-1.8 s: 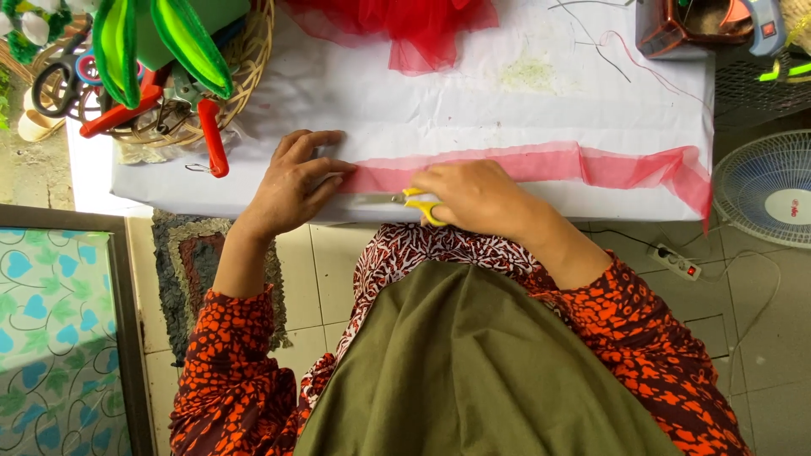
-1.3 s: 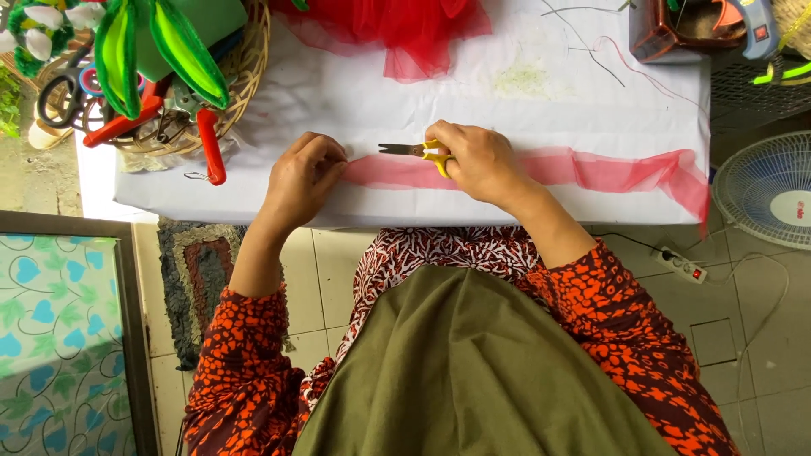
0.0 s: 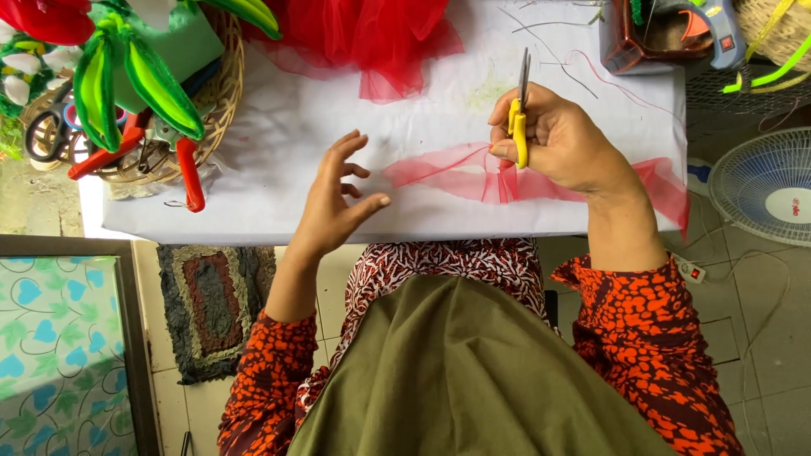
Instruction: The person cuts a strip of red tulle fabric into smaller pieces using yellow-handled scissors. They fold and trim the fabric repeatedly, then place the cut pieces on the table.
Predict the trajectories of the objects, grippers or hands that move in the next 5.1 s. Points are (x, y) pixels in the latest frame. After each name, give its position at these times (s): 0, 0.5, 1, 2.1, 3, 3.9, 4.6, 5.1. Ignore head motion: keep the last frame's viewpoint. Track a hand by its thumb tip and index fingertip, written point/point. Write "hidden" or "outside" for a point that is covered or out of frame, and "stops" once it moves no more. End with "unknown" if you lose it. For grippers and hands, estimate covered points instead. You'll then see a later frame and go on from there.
yellow-handled scissors: (520, 111) (583, 73) (571, 89) (590, 150) (488, 141) (507, 133) (484, 130) (456, 202)
red tulle strip: (520, 181) (522, 163) (523, 174) (524, 184) (485, 174) (474, 179) (462, 177) (483, 176)
left hand: (389, 200)/(364, 142) (399, 171)/(402, 164) (453, 148)/(453, 148) (419, 190)/(426, 174) (438, 166)/(436, 145) (430, 162)/(453, 167) (423, 157)/(428, 154) (401, 142)/(410, 139)
right hand: (493, 150)/(496, 124) (526, 118)/(544, 89) (513, 131)/(527, 98) (604, 174)/(602, 142) (460, 143)/(479, 125) (459, 137)/(485, 114) (455, 139)/(470, 114) (447, 231)/(439, 216)

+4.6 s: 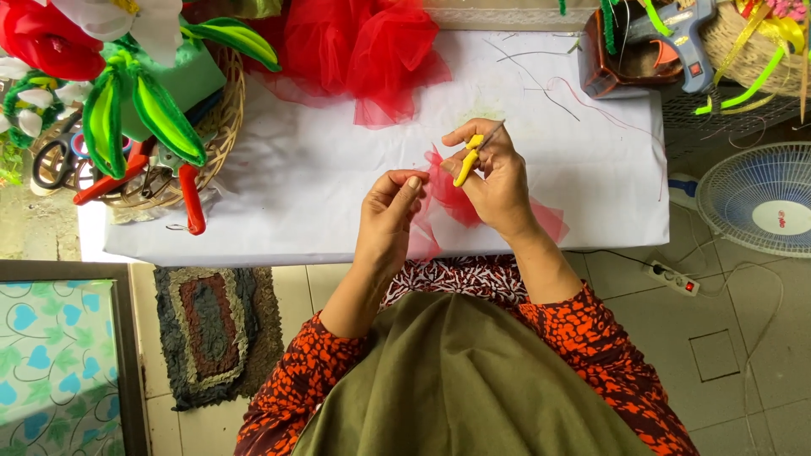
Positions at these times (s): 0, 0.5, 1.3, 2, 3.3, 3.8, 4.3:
yellow-handled scissors: (473, 152) (448, 220) (434, 201) (416, 190) (502, 109) (510, 104) (510, 104)
red tulle strip: (454, 196) (473, 195) (467, 189) (454, 180) (447, 192) (437, 190) (413, 193)
left hand: (416, 178)/(421, 175) (395, 164)/(403, 161) (391, 168)/(407, 150) (378, 166)/(392, 146) (339, 171)/(347, 153) (340, 178)/(345, 172) (343, 175)/(347, 168)
right hand: (445, 161)/(459, 137) (441, 248)/(433, 233) (428, 226)/(423, 221) (409, 218)/(408, 209) (497, 142)/(528, 106) (438, 143)/(439, 138) (395, 150)/(402, 145)

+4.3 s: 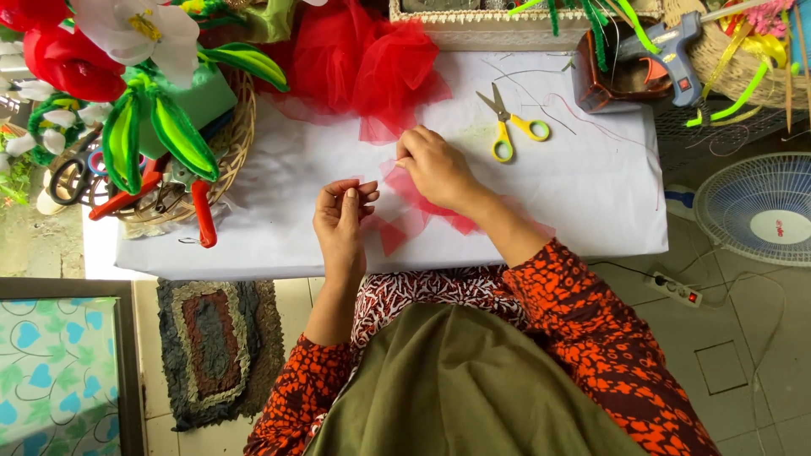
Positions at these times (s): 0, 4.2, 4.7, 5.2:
red tulle strip: (418, 205) (428, 176) (439, 166) (456, 149)
left hand: (351, 189)/(354, 182) (437, 103)/(475, 83) unknown
right hand: (400, 164)/(407, 160) (522, 85)/(521, 82) (461, 139)/(461, 139) (542, 99)/(520, 90)

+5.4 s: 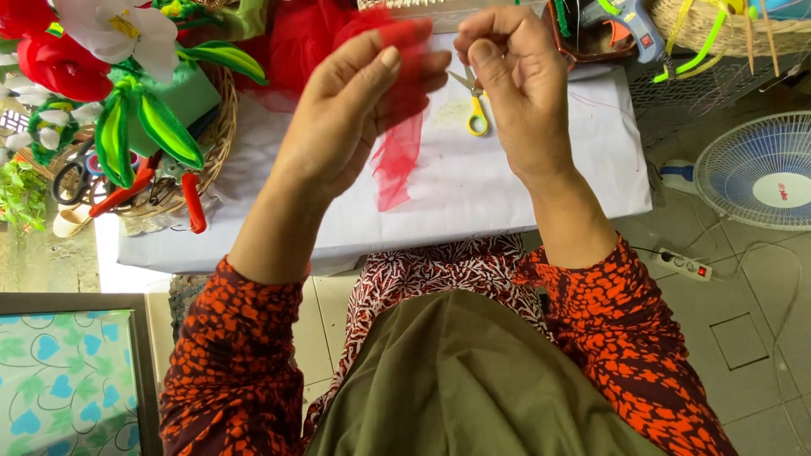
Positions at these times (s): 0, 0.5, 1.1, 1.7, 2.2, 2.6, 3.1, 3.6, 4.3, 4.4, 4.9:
red tulle strip: (400, 114) (417, 153) (410, 138) (410, 139) (390, 91) (381, 67) (417, 72) (435, 83) (452, 8) outside outside
left hand: (394, 55)/(422, 27) (409, 112)/(432, 93) (392, 98)/(420, 84) (406, 85)/(414, 86) (387, 12)/(395, 16) outside (436, 21)/outside (449, 43)/(454, 2) (448, 162)/(465, 131) (447, 166)/(459, 146) (419, 14)/outside
right hand: (474, 43)/(467, 32) (426, 124)/(430, 99) (430, 101)/(426, 102) (423, 105)/(421, 102) (437, 43)/(411, 40) (454, 37)/(427, 19) (454, 1)/(446, 2) (455, 19)/(448, 29) unknown

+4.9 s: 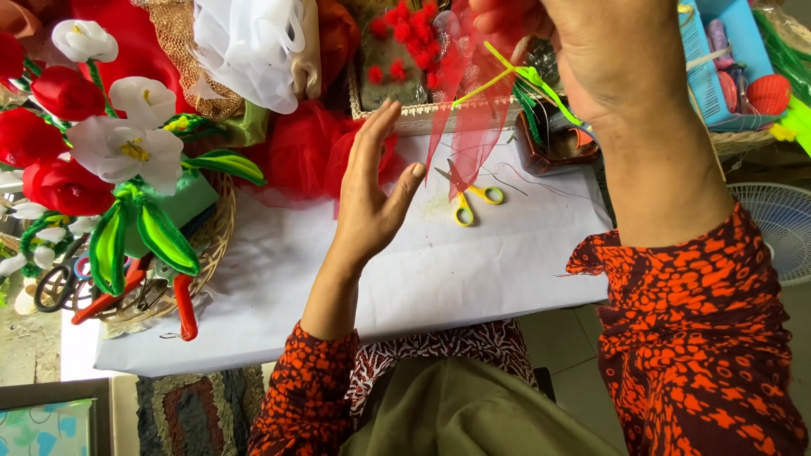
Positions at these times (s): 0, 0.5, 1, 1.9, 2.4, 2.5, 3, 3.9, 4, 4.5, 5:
red tulle strip: (475, 95) (430, 146) (402, 191) (413, 226) (414, 230) (416, 228) (420, 231) (414, 239) stops
left hand: (421, 162)/(396, 107) (417, 144)/(441, 101) (341, 183)/(313, 135) (395, 195)/(388, 189) (400, 200)/(387, 190) (401, 204)/(389, 195) (418, 209)/(410, 196) (402, 210)/(404, 202) (403, 213)/(405, 201) (410, 220)/(410, 193) (400, 224)/(397, 200)
right hand: outside (448, 37)/(426, 56) (435, 155)/(422, 128) (423, 191)/(413, 183) (417, 197)/(418, 184) (424, 193)/(423, 179) (433, 193)/(431, 188) (423, 213)/(409, 213) (422, 210)/(409, 217) (410, 213)/(398, 211) (405, 218)/(413, 215)

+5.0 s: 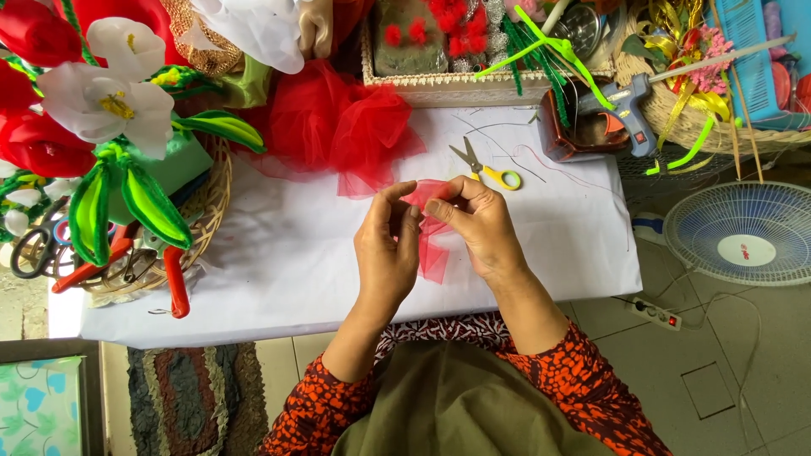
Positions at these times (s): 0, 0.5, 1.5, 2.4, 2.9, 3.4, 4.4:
red tulle strip: (428, 225) (426, 231) (416, 225) (295, 188) (238, 170) (402, 118) (418, 140)
left hand: (413, 210)/(412, 184) (418, 203)/(425, 206) (370, 181)/(382, 153) unknown
right hand: (420, 204)/(429, 201) (418, 205)/(430, 202) (478, 156)/(467, 126) unknown

